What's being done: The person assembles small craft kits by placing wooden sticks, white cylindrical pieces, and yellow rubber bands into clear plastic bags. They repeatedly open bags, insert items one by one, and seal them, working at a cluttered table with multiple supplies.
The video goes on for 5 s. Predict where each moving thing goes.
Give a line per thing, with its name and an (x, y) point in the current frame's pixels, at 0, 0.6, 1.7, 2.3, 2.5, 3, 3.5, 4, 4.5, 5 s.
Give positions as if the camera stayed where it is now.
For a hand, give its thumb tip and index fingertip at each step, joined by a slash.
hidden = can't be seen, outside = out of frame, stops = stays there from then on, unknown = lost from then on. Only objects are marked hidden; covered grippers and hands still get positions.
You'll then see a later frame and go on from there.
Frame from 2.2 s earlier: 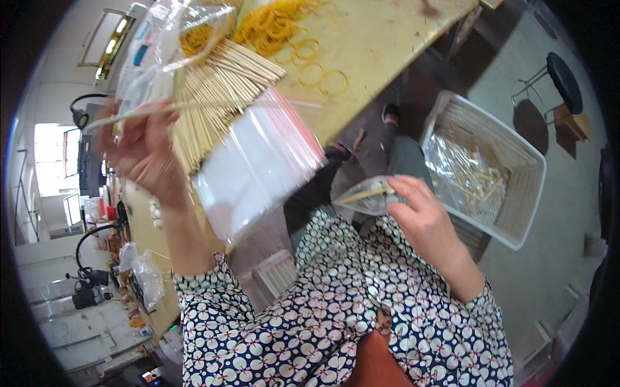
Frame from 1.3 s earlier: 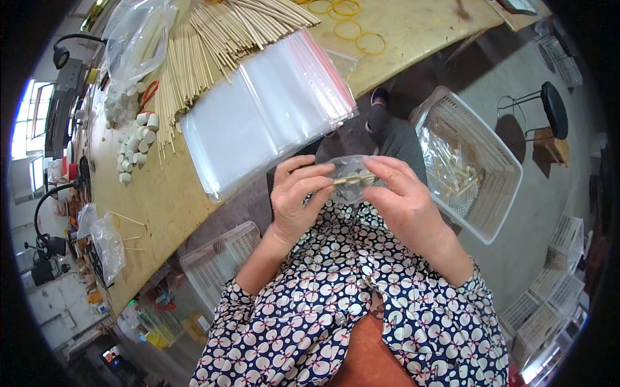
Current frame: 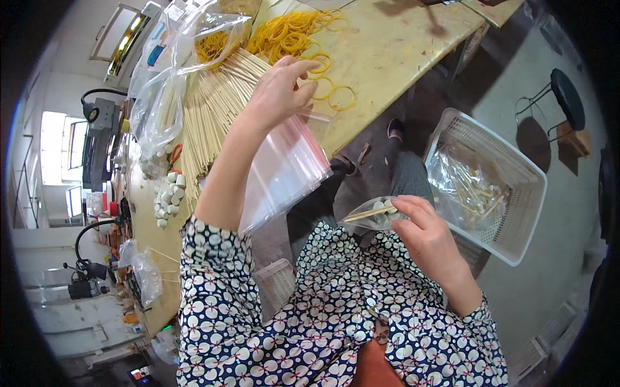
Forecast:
clear zip bag: (374, 214) (370, 214) (376, 214) (373, 219) (374, 219) (370, 218) (378, 219) (366, 223) (390, 218) (462, 188)
wooden sticks: (370, 214) (372, 213) hidden hidden hidden (334, 229) hidden hidden hidden hidden
small bunch of yellow rubber bands: (319, 75) (317, 85) (343, 221) (335, 231) (334, 232) (332, 238) hidden hidden hidden hidden
left hand: (312, 96)/(317, 80) (310, 86)/(302, 85) (336, 228)/(344, 222) (330, 227)/(337, 225) (328, 226)/(337, 225) (313, 234)/(310, 220) (314, 235)/(315, 231) (324, 237)/(326, 226) (324, 236)/(321, 238) (281, 158)/(271, 162)
right hand: (402, 231)/(400, 223) (404, 229)/(402, 222) (369, 243)/(370, 237) (359, 247)/(360, 243) (359, 249)/(359, 244) (360, 247)/(357, 242) (371, 234)/(365, 228) (364, 229)/(361, 225) (401, 203)/(398, 202) (499, 186)/(501, 177)

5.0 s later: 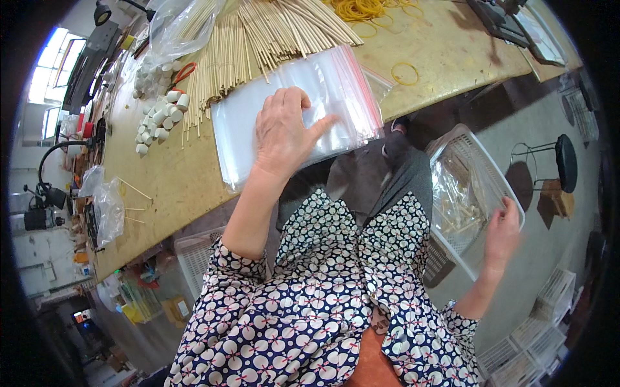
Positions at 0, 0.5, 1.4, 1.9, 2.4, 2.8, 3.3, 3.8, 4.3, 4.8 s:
clear zip bag: (310, 106) (264, 87) (382, 189) (379, 200) (336, 206) (328, 212) (316, 209) (325, 211) (341, 209) (340, 205)
handful of white cylinders: hidden hidden hidden hidden (143, 141) (155, 133) (176, 149) (245, 174) (337, 207) (340, 204)
left hand: (315, 108)/(302, 108) (271, 104)/(269, 102) (351, 210)/(353, 206) (353, 218)/(351, 215) (298, 210)/(292, 208) (173, 129)/(153, 123) (194, 150)/(181, 132) (289, 210)/(308, 195) (198, 103)/(193, 107) (184, 139)/(187, 129)
right hand: (500, 206)/(502, 199) (413, 181)/(402, 180) (361, 201)/(361, 211) (379, 197)/(377, 217) (369, 205)/(364, 192) (364, 216)/(352, 209) (352, 220)/(346, 214) (344, 227)/(344, 223) (362, 227)/(365, 224) (365, 223)/(366, 219)

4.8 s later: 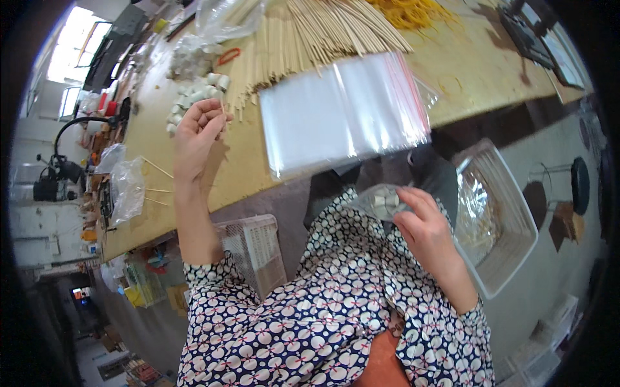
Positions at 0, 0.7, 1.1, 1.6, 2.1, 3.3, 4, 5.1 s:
clear zip bag: (380, 203) (386, 203) (396, 202) (402, 203) (399, 196) (371, 214) (393, 201) (403, 198)
handful of white cylinders: (386, 201) (397, 200) (411, 196) (417, 198) (416, 198) hidden hidden (418, 199)
thin wooden stick: (224, 112) (332, 168) (389, 201) (397, 203) (392, 200) hidden hidden hidden
wooden sticks: hidden hidden hidden (281, 34) (284, 100) hidden hidden (394, 197)
left hand: (227, 120)/(231, 111) (315, 110)/(314, 108) (307, 22)/(292, 38) (290, 21)/(291, 30) (291, 99)/(286, 89) (359, 217)/(363, 208) (374, 209)/(377, 202) (374, 28)/(357, 32)
right hand: (402, 223)/(404, 219) (409, 225)/(409, 219) (415, 227)/(416, 220) (420, 226)/(421, 221) (418, 220)/(419, 216) (388, 240)/(391, 232) (389, 235)/(394, 228) (424, 222)/(425, 217)

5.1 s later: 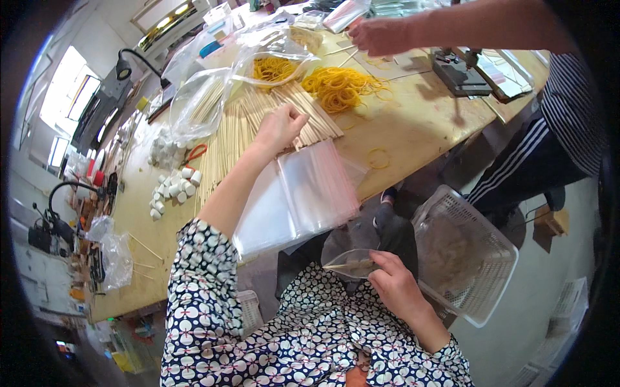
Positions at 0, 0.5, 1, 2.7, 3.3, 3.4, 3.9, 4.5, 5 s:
clear zip bag: (352, 264) (363, 258) (362, 263) (355, 271) (376, 257) (377, 256) (376, 255) (370, 256) (361, 261)
handful of white cylinders: (358, 264) (371, 259) (371, 264) hidden hidden hidden hidden hidden hidden
wooden sticks: hidden (284, 133) (267, 194) (350, 270) (371, 254) (373, 253) (371, 253) (366, 254) (361, 261)
small bunch of yellow rubber bands: hidden hidden hidden hidden hidden (338, 98) (331, 96) (337, 111) (361, 232)
left hand: (309, 119)/(296, 125) (301, 115)/(296, 125) (257, 198)/(256, 194) (337, 277)/(326, 275) (338, 107)/(340, 98) (334, 102)/(334, 97) (330, 91)/(328, 87) (328, 104)/(332, 107) (346, 206)/(356, 214)
right hand: (375, 281)/(375, 276) (382, 276)/(385, 271) (387, 279)/(386, 275) (376, 289)/(376, 285) (395, 277)/(396, 273) (396, 277)/(397, 273) (394, 275)/(396, 271) (390, 274)/(392, 271) (384, 277)/(385, 275)

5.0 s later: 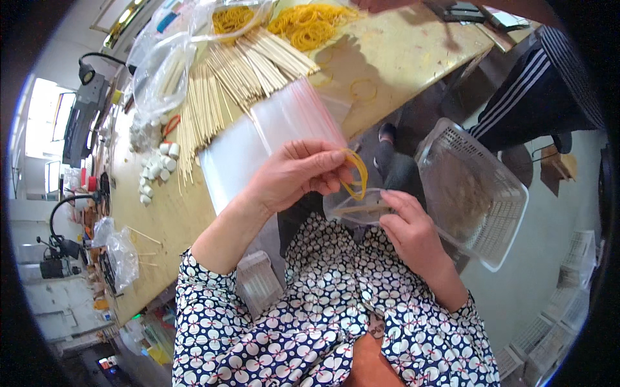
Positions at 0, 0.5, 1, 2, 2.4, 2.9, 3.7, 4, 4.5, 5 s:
clear zip bag: (360, 208) (353, 214) (349, 214) (353, 216) (350, 216) (356, 213) (356, 212) (369, 210) (363, 207) (348, 213)
wooden sticks: (360, 208) hidden hidden hidden (349, 215) (359, 214) (350, 214) (354, 218) (350, 216) (340, 215)
small bunch of yellow rubber bands: (355, 175) (334, 209) (329, 209) (350, 215) (362, 220) (370, 216) hidden hidden hidden (350, 216)
single yellow rubber band: (363, 90) (363, 90) (363, 90) (363, 90) (363, 90) (362, 87) (323, 151) (196, 195) (126, 233) hidden
left hand: (332, 146)/(346, 155) (311, 194)/(330, 203) (313, 208)/(325, 206) (344, 223)/(347, 214) (336, 190)/(337, 183) (363, 96)/(355, 92) (311, 144)/(311, 138) (195, 191)/(192, 184) (120, 226)/(116, 225) (171, 126)/(169, 119)
right hand: (388, 225)/(389, 221) (368, 234)/(369, 228) (362, 235)/(362, 230) (371, 236)/(374, 232) (377, 234)/(380, 230) (386, 234)/(387, 228) (383, 230)/(384, 225) (387, 223)/(386, 219) (380, 221)/(378, 219) (370, 229)/(369, 224)

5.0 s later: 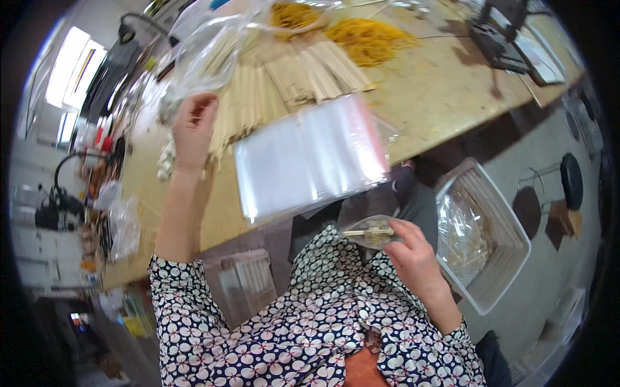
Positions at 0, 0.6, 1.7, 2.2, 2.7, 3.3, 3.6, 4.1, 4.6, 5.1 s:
clear zip bag: (371, 232) (370, 236) (381, 236) (363, 247) (387, 244) (471, 227) (466, 236) stops
clear zip bag: hidden hidden hidden hidden hidden hidden (332, 143) (290, 135) (363, 204) (384, 229)
wooden sticks: (366, 232) (379, 236) (374, 240) hidden hidden hidden hidden hidden hidden hidden
single yellow rubber band: hidden (375, 93) (373, 241) hidden hidden hidden hidden hidden hidden hidden
left hand: (216, 102)/(216, 95) (373, 81)/(366, 77) (346, 249)/(350, 230) (315, 243)/(324, 245) (367, 244)/(368, 243) (346, 188)/(341, 186) (332, 149)/(322, 148) (282, 135)/(285, 134) (338, 219)/(338, 215) (359, 251)/(362, 244)
right hand: (392, 252)/(393, 247) (400, 256)/(404, 252) (393, 258)/(393, 252) (402, 246)/(398, 239) (393, 243)/(395, 238) (511, 240)/(509, 236) (505, 243)/(507, 234) (397, 221)/(391, 220) (373, 214)/(368, 220) (365, 246)/(366, 256)

